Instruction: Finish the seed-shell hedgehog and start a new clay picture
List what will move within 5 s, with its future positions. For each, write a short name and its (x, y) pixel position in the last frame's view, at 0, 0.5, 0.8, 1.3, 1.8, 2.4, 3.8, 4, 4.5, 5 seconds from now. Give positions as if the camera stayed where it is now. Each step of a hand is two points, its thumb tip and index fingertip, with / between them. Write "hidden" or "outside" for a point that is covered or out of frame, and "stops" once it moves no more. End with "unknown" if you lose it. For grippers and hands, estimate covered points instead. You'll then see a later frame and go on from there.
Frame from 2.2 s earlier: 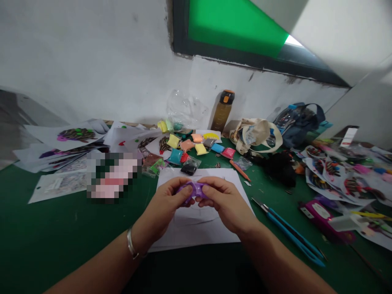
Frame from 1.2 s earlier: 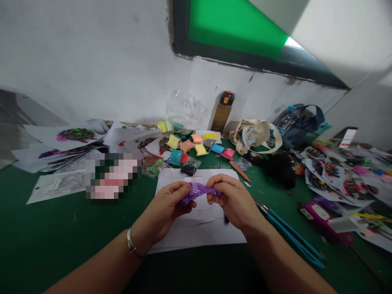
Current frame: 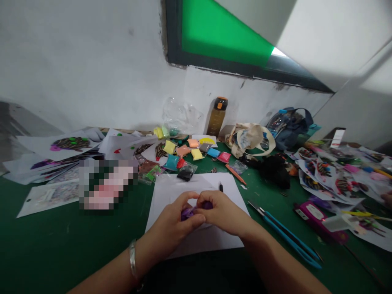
purple clay piece: (206, 206) (210, 200) (210, 204) hidden hidden hidden hidden hidden hidden (158, 194)
small plastic bag of purple clay: (189, 213) (190, 211) (191, 210) (194, 199) (192, 212) (166, 174) (162, 164) stops
left hand: (204, 215)/(201, 197) (202, 217)/(205, 200) (198, 204)/(199, 216) (198, 200)/(200, 199) (198, 202)/(198, 209) (169, 173)/(171, 176) (165, 168)/(195, 163) unknown
right hand: (198, 215)/(199, 213) (199, 205)/(200, 204) (197, 210)/(199, 212) (202, 201)/(203, 206) (206, 201)/(209, 207) (209, 189)/(206, 185) (146, 235)/(159, 173) (153, 212)/(167, 164) (150, 233)/(157, 176) (233, 206)/(221, 193)

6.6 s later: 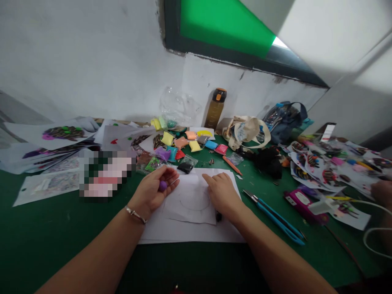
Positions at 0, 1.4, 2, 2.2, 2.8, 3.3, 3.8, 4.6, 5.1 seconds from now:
purple clay piece: (163, 185) hidden (193, 189) (194, 185) (199, 182) (196, 183) (198, 184) (197, 187) (203, 194)
left hand: (168, 168)/(171, 170) (167, 163)/(198, 166) (195, 179)/(198, 183) (193, 177)/(198, 180) (195, 180)/(200, 181) (199, 187)/(199, 182) (199, 185)/(197, 180) (199, 187)/(199, 188) (203, 191)/(204, 196)
right hand: (212, 187)/(203, 176) (162, 188)/(168, 154) (189, 192)/(187, 184) (193, 189)/(189, 179) (198, 187)/(196, 180) (196, 188)/(194, 183) (200, 185)/(198, 189) (200, 186)/(197, 180) (200, 185)/(201, 192)

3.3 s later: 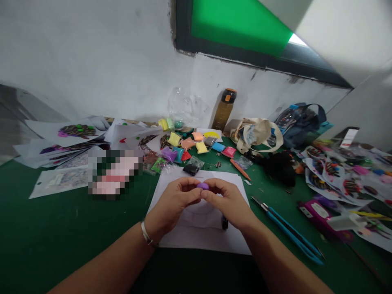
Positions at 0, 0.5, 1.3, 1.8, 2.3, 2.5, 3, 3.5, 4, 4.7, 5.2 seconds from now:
purple clay piece: (203, 186) (205, 187) (203, 190) (209, 198) (205, 196) (204, 195) (204, 195) (203, 190) (204, 191) (203, 195) (203, 196)
left hand: (206, 191)/(206, 186) (206, 189)/(204, 183) (206, 191)/(205, 191) (209, 196)/(210, 200) (206, 190)/(204, 196) (205, 189)/(203, 196) (206, 190)/(205, 195) (205, 190)/(205, 196) (204, 194)/(206, 199) (201, 189)/(202, 198) (202, 190)/(200, 199)
right hand: (203, 192)/(200, 187) (207, 189)/(204, 193) (206, 190)/(203, 183) (207, 189)/(208, 196) (206, 188)/(205, 198) (205, 189)/(203, 198) (207, 189)/(205, 199) (202, 192)/(203, 190) (202, 196)/(203, 199) (202, 196)/(202, 198) (204, 194)/(200, 186)

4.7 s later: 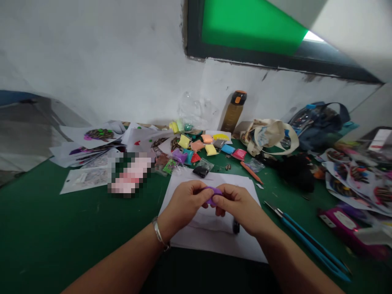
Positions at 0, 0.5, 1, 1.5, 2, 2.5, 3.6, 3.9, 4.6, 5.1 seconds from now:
purple clay piece: (214, 196) (214, 198) (218, 195) (215, 191) (216, 201) (216, 203) (213, 190) (213, 188) (217, 193) (216, 200)
left hand: (212, 191)/(213, 199) (214, 191)/(212, 200) (217, 190)/(216, 184) (216, 193)/(217, 198) (215, 194)/(215, 202) (215, 192)/(211, 204) (211, 189)/(214, 187) (211, 188)/(215, 185) (209, 178)/(206, 173) (215, 192)/(215, 186)
right hand: (213, 197)/(213, 199) (215, 195)/(211, 187) (219, 188)/(217, 194) (218, 189)/(215, 186) (214, 198)/(213, 196) (215, 192)/(217, 202) (221, 190)/(217, 191) (222, 188)/(216, 185) (221, 188)/(220, 191) (217, 191)/(217, 197)

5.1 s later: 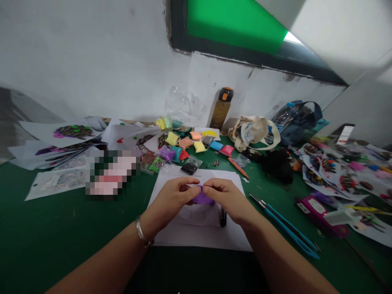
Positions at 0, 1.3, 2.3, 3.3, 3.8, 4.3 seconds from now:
purple clay piece: (203, 197) (195, 192) (191, 200) (192, 202) (196, 203) (195, 202)
left hand: (201, 189)/(202, 183) (188, 189)/(189, 180) (185, 194)/(187, 194) (182, 197)/(185, 196) stops
right hand: (203, 188)/(203, 194) (203, 194)/(199, 185) (200, 198)/(194, 198) (201, 200)/(194, 203) (211, 197)/(205, 196) (214, 209)/(205, 216)

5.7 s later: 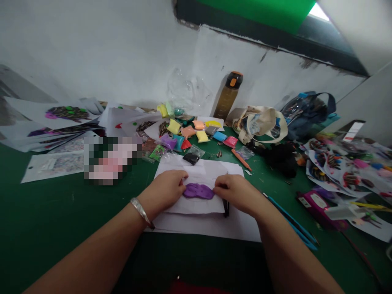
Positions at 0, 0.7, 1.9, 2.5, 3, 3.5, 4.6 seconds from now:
left hand: (184, 186)/(186, 186) (184, 186)/(188, 182) (184, 186)/(189, 181) (184, 185)/(189, 182) (184, 185)/(189, 180) (184, 185)/(190, 180) (181, 190)/(193, 191)
right hand: (217, 188)/(217, 195) (210, 188)/(214, 191) (219, 190)/(203, 189) (216, 190)/(198, 187) (214, 188)/(196, 184) (212, 187)/(196, 182) (214, 190)/(194, 182)

